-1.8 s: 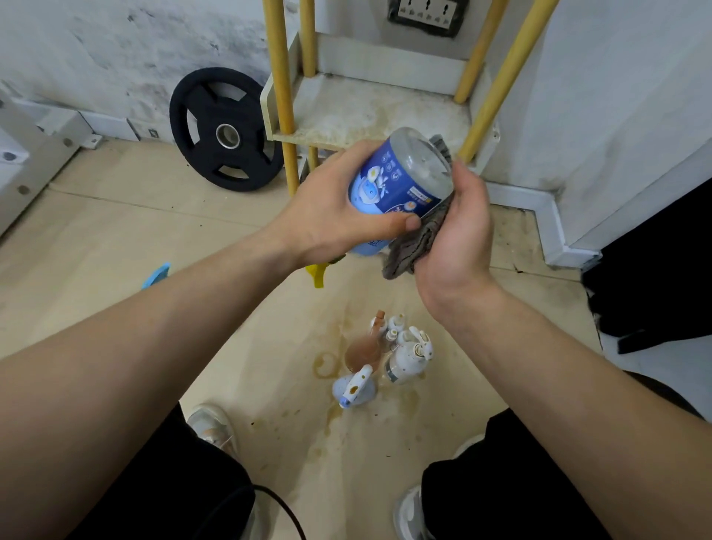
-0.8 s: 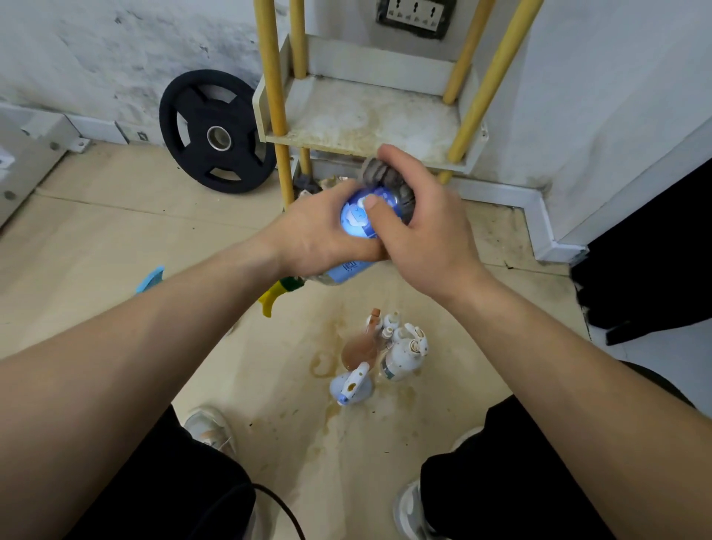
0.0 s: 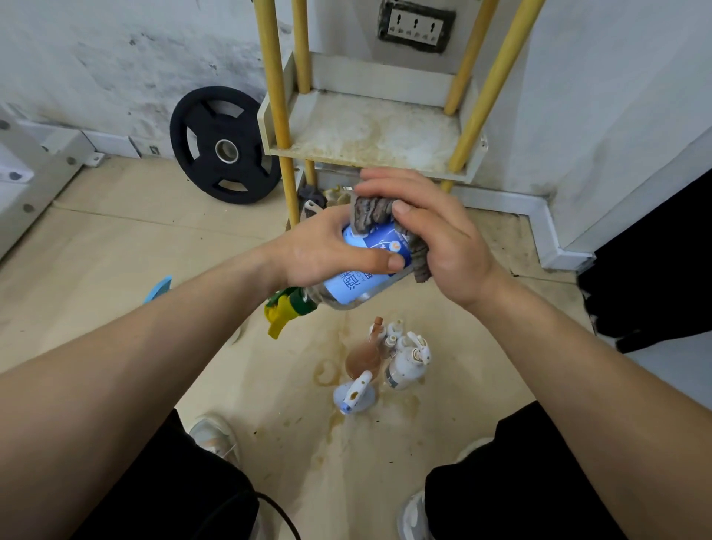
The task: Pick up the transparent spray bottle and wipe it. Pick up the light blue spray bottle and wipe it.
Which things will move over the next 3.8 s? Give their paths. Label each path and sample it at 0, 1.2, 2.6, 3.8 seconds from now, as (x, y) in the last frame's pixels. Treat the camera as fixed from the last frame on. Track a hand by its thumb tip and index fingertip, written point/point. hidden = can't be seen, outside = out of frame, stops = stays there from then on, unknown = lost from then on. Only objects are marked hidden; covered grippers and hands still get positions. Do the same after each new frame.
transparent spray bottle with blue label and yellow-green trigger: (358, 267) (281, 267) (249, 311) (244, 280)
gray striped cloth: (384, 219) (315, 245) (275, 322) (407, 343)
left hand: (402, 268)/(398, 244) (283, 210)/(291, 247) (251, 302)/(258, 306) (357, 408)/(337, 377)
right hand: (396, 203)/(362, 189) (294, 255)/(294, 257) (248, 292)/(257, 311) (404, 313)/(398, 326)

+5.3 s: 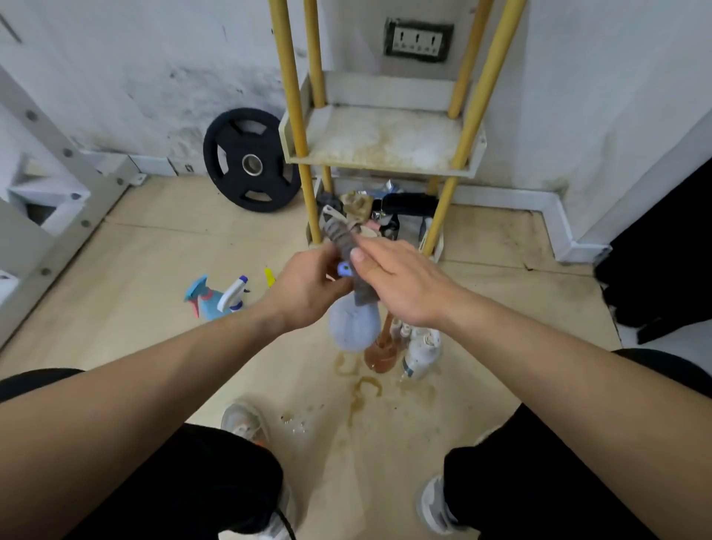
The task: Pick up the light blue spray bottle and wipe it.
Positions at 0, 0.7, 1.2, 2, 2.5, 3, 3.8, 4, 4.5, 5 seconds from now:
light blue spray bottle with white trigger: (354, 315) (362, 256) (378, 263) (375, 264) (380, 258) (388, 269) (385, 251) (370, 245) stops
gray striped cloth: (350, 254) (399, 217) (394, 192) (398, 192) (408, 204) (411, 200) (424, 192) (405, 190) (408, 200) (414, 168)
left hand: (354, 278)/(351, 269) (358, 195)/(356, 192) (368, 193)/(369, 191) (370, 192)/(370, 192) (377, 194)/(378, 186) (387, 215)/(381, 196) (390, 190)/(387, 206) (374, 185)/(355, 204) (370, 206)/(368, 215) (373, 195)/(370, 192)
right hand: (352, 246)/(338, 234) (403, 175)/(383, 204) (398, 185)/(382, 177) (392, 190)/(387, 174) (408, 184)/(391, 185) (411, 183)/(389, 185) (429, 170)/(406, 174) (415, 176)/(391, 181) (405, 190)/(394, 178) (420, 165)/(416, 145)

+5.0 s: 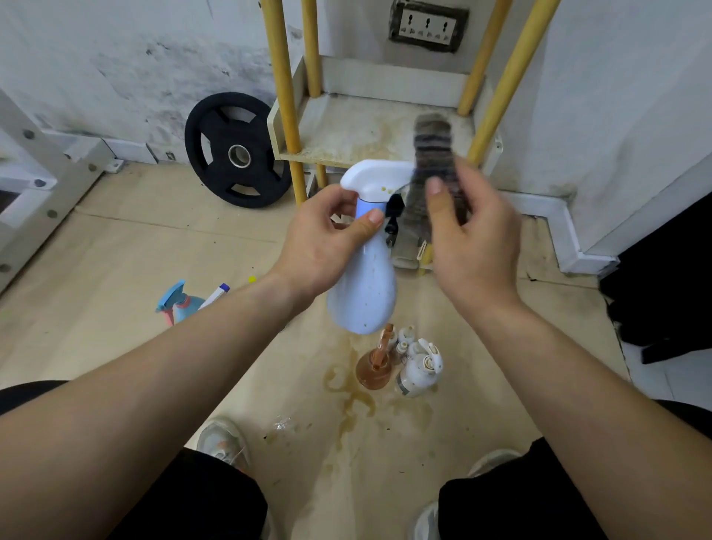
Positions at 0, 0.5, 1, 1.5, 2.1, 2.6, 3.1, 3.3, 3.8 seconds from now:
light blue spray bottle with white trigger: (364, 267) (348, 269) (357, 263) (335, 256) (336, 260) (337, 259) (339, 270) (319, 254) (351, 279)
gray striped cloth: (429, 184) (381, 191) (371, 216) (364, 250) (354, 254) (374, 261) (353, 238) (339, 249) (368, 256)
left hand: (377, 212)/(372, 208) (365, 214)/(364, 223) (360, 212)/(367, 210) (338, 185)/(343, 196) (342, 185)/(351, 199) (351, 179)/(350, 202) (355, 187)/(358, 210) (334, 177)/(331, 200) (356, 206)/(356, 219)
right hand: (438, 181)/(433, 155) (400, 226)/(379, 196) (386, 220)/(374, 187) (363, 262)/(355, 243) (357, 267)/(364, 219) (368, 262)/(372, 225) (356, 266)/(358, 217) (336, 306)/(322, 258) (361, 258)/(362, 223)

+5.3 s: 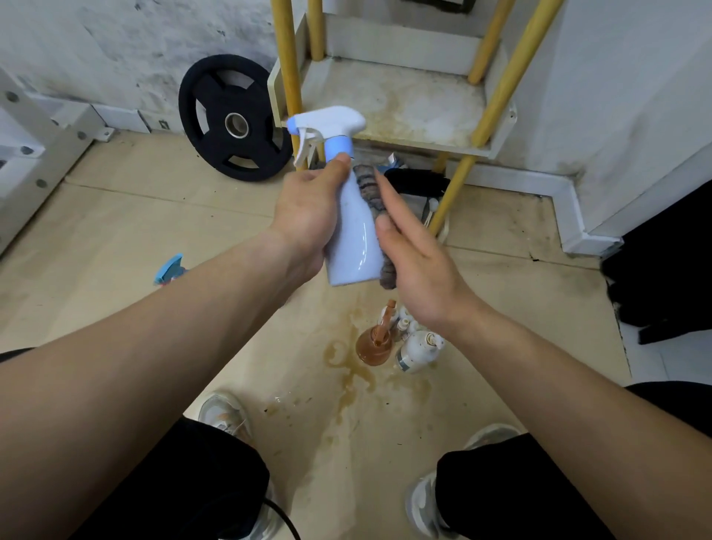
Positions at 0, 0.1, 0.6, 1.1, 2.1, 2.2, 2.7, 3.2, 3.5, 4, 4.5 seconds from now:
light blue spray bottle with white trigger: (352, 217) (339, 214) (371, 205) (370, 212) (385, 219) (395, 217) (388, 204) (399, 224) (384, 217) (380, 206) (400, 204)
gray striped cloth: (375, 206) (358, 207) (411, 216) (388, 188) (420, 205) (431, 207) (411, 175) (412, 173) (391, 192) (413, 214) (436, 216)
left hand: (347, 158)/(358, 186) (336, 153)/(346, 178) (363, 172)/(363, 164) (371, 171)/(366, 174) (367, 200)/(391, 191) (377, 197)/(399, 185) (369, 152)/(404, 171) (395, 178)/(406, 164) (370, 166)/(406, 177) (363, 187)/(379, 169) (413, 206)/(409, 180)
right hand: (378, 215)/(377, 169) (370, 228)/(365, 175) (404, 201)/(399, 172) (395, 204)/(387, 162) (418, 200)/(405, 176) (428, 193)/(408, 184) (411, 195)/(412, 154) (420, 193)/(431, 147) (401, 208)/(397, 163) (411, 209)/(410, 169) (429, 196)/(407, 180)

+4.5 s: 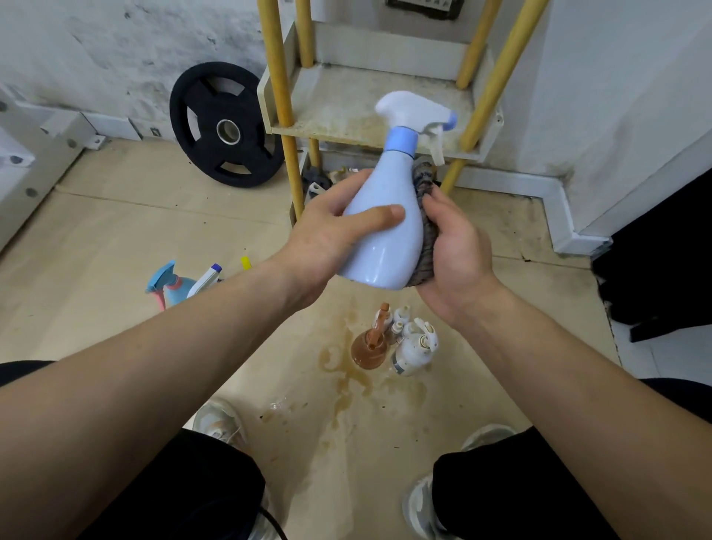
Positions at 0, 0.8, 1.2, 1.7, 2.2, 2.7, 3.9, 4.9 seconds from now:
light blue spray bottle with white trigger: (388, 209) (368, 209) (390, 223) (376, 214) (348, 193) (363, 199) (394, 182) (401, 199)
gray striped cloth: (425, 220) (393, 207) (425, 215) (392, 166) (385, 171) (404, 237) (396, 274) (438, 186)
left hand: (401, 211)/(397, 185) (394, 205)/(390, 171) (411, 247)/(400, 170) (401, 235)/(396, 169) (360, 174)/(357, 163) (355, 168)/(355, 172) (372, 196)/(391, 165) (420, 238)/(404, 171)
right hand: (417, 200)/(395, 185) (392, 205)/(394, 169) (427, 201)/(407, 179) (397, 214)/(380, 176) (389, 224)/(381, 175) (415, 184)/(388, 174) (422, 198)/(396, 201) (433, 198)/(412, 182)

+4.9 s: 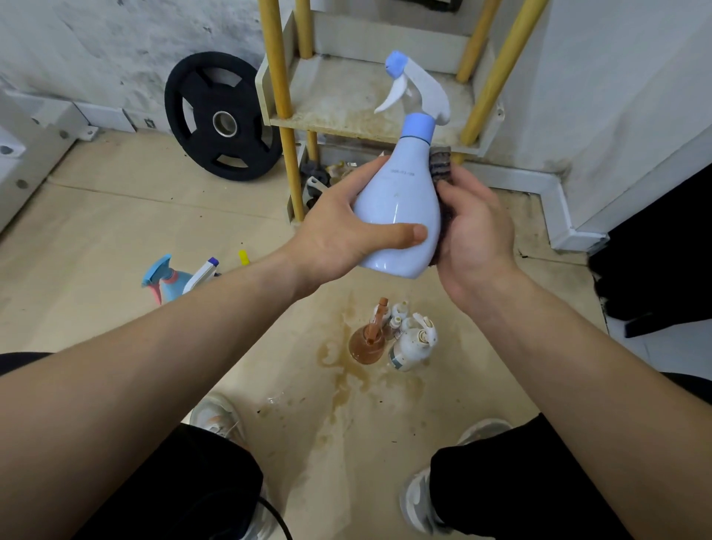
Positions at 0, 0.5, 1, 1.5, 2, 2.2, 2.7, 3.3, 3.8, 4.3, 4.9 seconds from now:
light blue spray bottle with white trigger: (403, 191) (374, 194) (379, 211) (353, 181) (396, 193) (393, 192) (380, 201) (390, 212) (378, 211) (368, 215) (409, 214)
gray striped cloth: (441, 178) (388, 161) (384, 161) (387, 210) (380, 269) (383, 267) (409, 190) (420, 197) (401, 187) (387, 184) (411, 260)
left hand: (422, 231)/(406, 163) (396, 225)/(387, 173) (404, 226)/(380, 180) (398, 200)/(349, 158) (375, 167)/(385, 166) (375, 163)/(389, 169) (375, 173)/(374, 181) (420, 236)/(375, 187) (376, 217)/(390, 190) (334, 155)/(384, 177) (371, 228)/(390, 190)
right hand: (435, 190)/(414, 175) (402, 208)/(380, 171) (393, 211)/(365, 181) (400, 202)/(374, 169) (421, 179)/(402, 180) (423, 184)/(389, 181) (418, 203)/(395, 157) (432, 203)/(414, 158) (419, 202)/(397, 165) (401, 213)/(385, 173) (436, 191)/(411, 179)

